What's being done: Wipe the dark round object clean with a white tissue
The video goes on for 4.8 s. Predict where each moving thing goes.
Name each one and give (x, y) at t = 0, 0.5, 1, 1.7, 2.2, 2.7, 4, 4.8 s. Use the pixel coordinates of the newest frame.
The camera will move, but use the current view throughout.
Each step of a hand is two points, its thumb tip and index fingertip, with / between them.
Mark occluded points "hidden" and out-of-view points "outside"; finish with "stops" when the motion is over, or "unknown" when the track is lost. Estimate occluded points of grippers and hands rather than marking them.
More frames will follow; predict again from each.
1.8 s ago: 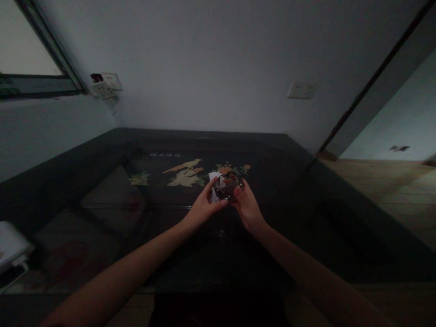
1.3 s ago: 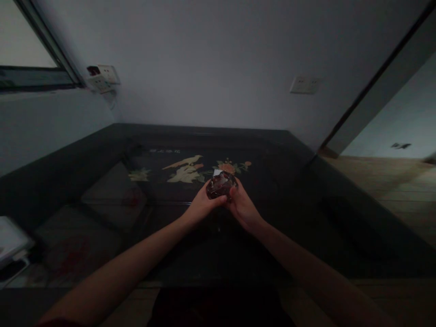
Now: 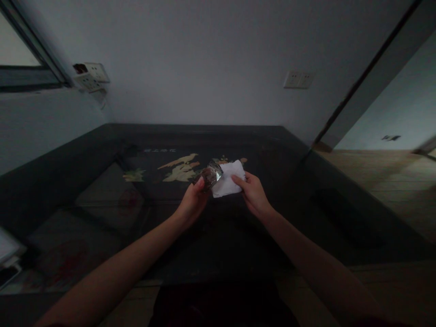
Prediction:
dark round glass ashtray: (213, 176) (213, 181) (213, 182) (218, 185) (223, 191) (227, 192) stops
white tissue: (229, 179) (239, 175) (231, 179) (228, 184) (233, 179) (230, 183) (235, 182) (236, 184)
left hand: (206, 176)/(212, 172) (220, 186)/(216, 174) (216, 183)/(211, 170) (216, 185)/(217, 174) (229, 198)/(224, 179) (231, 201)/(230, 188) (233, 218)/(224, 179) (234, 216)/(224, 178)
right hand: (232, 176)/(231, 173) (238, 173)/(244, 159) (245, 162)/(227, 170) (230, 181)/(220, 169) (236, 171)/(225, 177) (234, 176)/(222, 176) (233, 173)/(220, 179) (233, 172)/(223, 177)

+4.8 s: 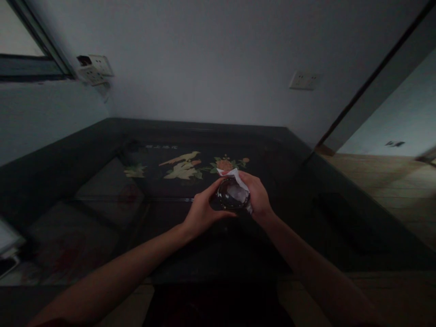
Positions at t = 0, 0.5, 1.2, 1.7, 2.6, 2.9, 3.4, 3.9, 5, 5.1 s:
dark round glass ashtray: (232, 194) (220, 187) (220, 186) (232, 192) (221, 184) (230, 189) (214, 179) (227, 192) (230, 195) (225, 191)
left hand: (236, 217)/(227, 179) (231, 204)/(219, 173) (227, 200)/(217, 171) (235, 215)/(227, 178) (232, 203)/(219, 173) (234, 209)/(225, 178) (224, 193)/(212, 167) (232, 211)/(228, 176) (234, 216)/(228, 180) (232, 210)/(224, 175)
right hand: (237, 172)/(227, 177) (235, 181)/(230, 171) (235, 188)/(236, 170) (247, 167)/(231, 176) (244, 174)/(234, 167) (242, 169)/(238, 171) (235, 173)/(228, 166) (240, 170)/(230, 175) (239, 172)/(234, 177) (242, 173)/(232, 177)

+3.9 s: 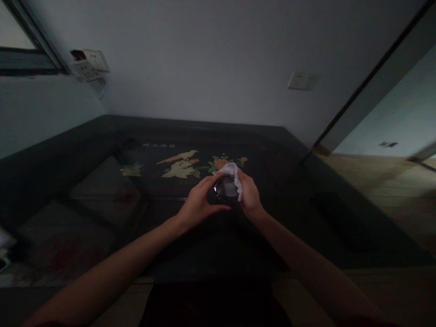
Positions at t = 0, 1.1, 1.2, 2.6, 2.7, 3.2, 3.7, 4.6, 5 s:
dark round glass ashtray: (224, 191) (227, 193) (222, 189) (218, 188) (222, 192) (214, 183) (225, 192) (226, 194) (215, 182)
left hand: (229, 209)/(226, 175) (231, 214)/(225, 178) (229, 208)/(222, 173) (227, 205)/(218, 174) (229, 211)/(223, 177) (222, 196)/(212, 171) (230, 214)/(225, 180) (232, 215)/(225, 181) (223, 195)/(212, 172)
right hand: (237, 168)/(228, 174) (237, 170)/(231, 176) (240, 171)/(230, 175) (233, 172)/(225, 173) (233, 171)/(228, 177) (231, 183)/(230, 170) (238, 167)/(233, 179) (240, 169)/(234, 178) (231, 185)/(232, 170)

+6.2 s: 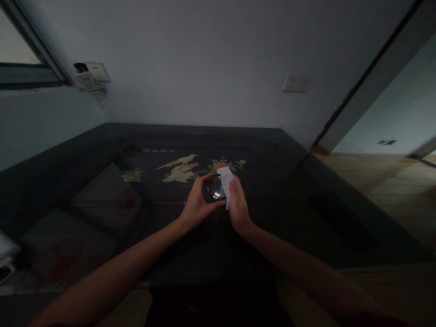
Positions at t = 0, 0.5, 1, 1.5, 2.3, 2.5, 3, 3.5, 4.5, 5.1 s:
dark round glass ashtray: (217, 189) (218, 190) (216, 187) (219, 192) (220, 191) (224, 195) (212, 183) (223, 194) (221, 190) (212, 184)
left hand: (224, 202)/(213, 177) (226, 205)/(216, 178) (225, 201)/(213, 176) (227, 207)/(218, 178) (227, 204)/(217, 179) (227, 214)/(223, 180) (220, 193)/(208, 171) (227, 211)/(223, 180) (227, 208)/(219, 175) (222, 195)/(210, 172)
right hand: (232, 180)/(226, 173) (231, 180)/(225, 176) (233, 179)/(226, 170) (233, 177)/(224, 175) (238, 176)/(227, 173) (234, 175)/(224, 179) (226, 187)/(228, 170) (231, 173)/(224, 179) (238, 171)/(224, 172) (224, 186)/(229, 169)

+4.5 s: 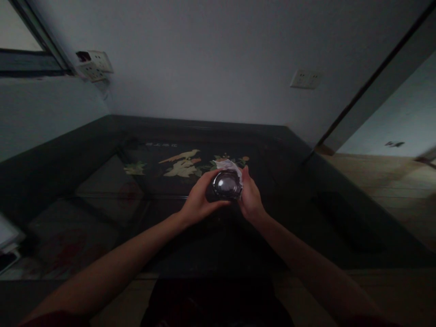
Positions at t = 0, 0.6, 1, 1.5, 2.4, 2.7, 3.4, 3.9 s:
dark round glass ashtray: (225, 186) (215, 180) (223, 184) (227, 187) (219, 182) (218, 180) (220, 181) (215, 178)
left hand: (230, 204)/(223, 171) (225, 191)/(213, 167) (231, 201)/(222, 169) (222, 203)/(226, 172) (225, 193)/(214, 167) (227, 193)/(214, 167) (230, 198)/(218, 169) (226, 192)/(214, 165)
right hand: (243, 167)/(228, 168) (229, 182)/(233, 165) (238, 172)/(230, 167) (232, 171)/(224, 175) (233, 175)/(229, 168) (232, 176)/(229, 166) (238, 173)/(229, 165) (233, 178)/(231, 165)

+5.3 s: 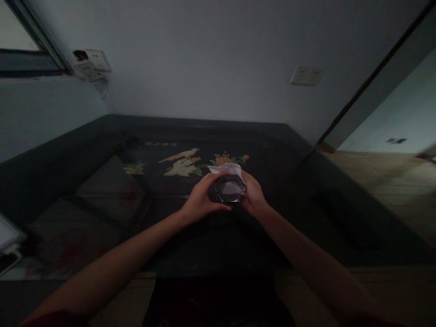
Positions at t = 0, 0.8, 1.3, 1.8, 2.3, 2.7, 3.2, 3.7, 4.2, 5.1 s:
dark round glass ashtray: (229, 190) (215, 178) (229, 192) (218, 181) (230, 192) (220, 183) (225, 187) (226, 184) (226, 185) (219, 182)
white tissue: (230, 171) (232, 181) (237, 178) (228, 184) (236, 177) (232, 178) (235, 177) (236, 175) (236, 175) (230, 181)
left hand: (232, 210)/(228, 174) (223, 191)/(213, 166) (231, 212)/(230, 177) (224, 194)/(218, 169) (233, 214)/(230, 178) (230, 200)/(221, 169) (231, 205)/(225, 172) (231, 203)/(224, 170) (231, 204)/(224, 172) (228, 196)/(219, 169)
right hand: (235, 167)/(227, 170) (239, 166)/(233, 168) (233, 170)/(229, 176) (235, 176)/(231, 168) (235, 170)/(230, 174) (238, 171)/(230, 167) (238, 169)/(231, 172) (239, 170)/(231, 171) (239, 170)/(230, 173) (236, 175)/(230, 169)

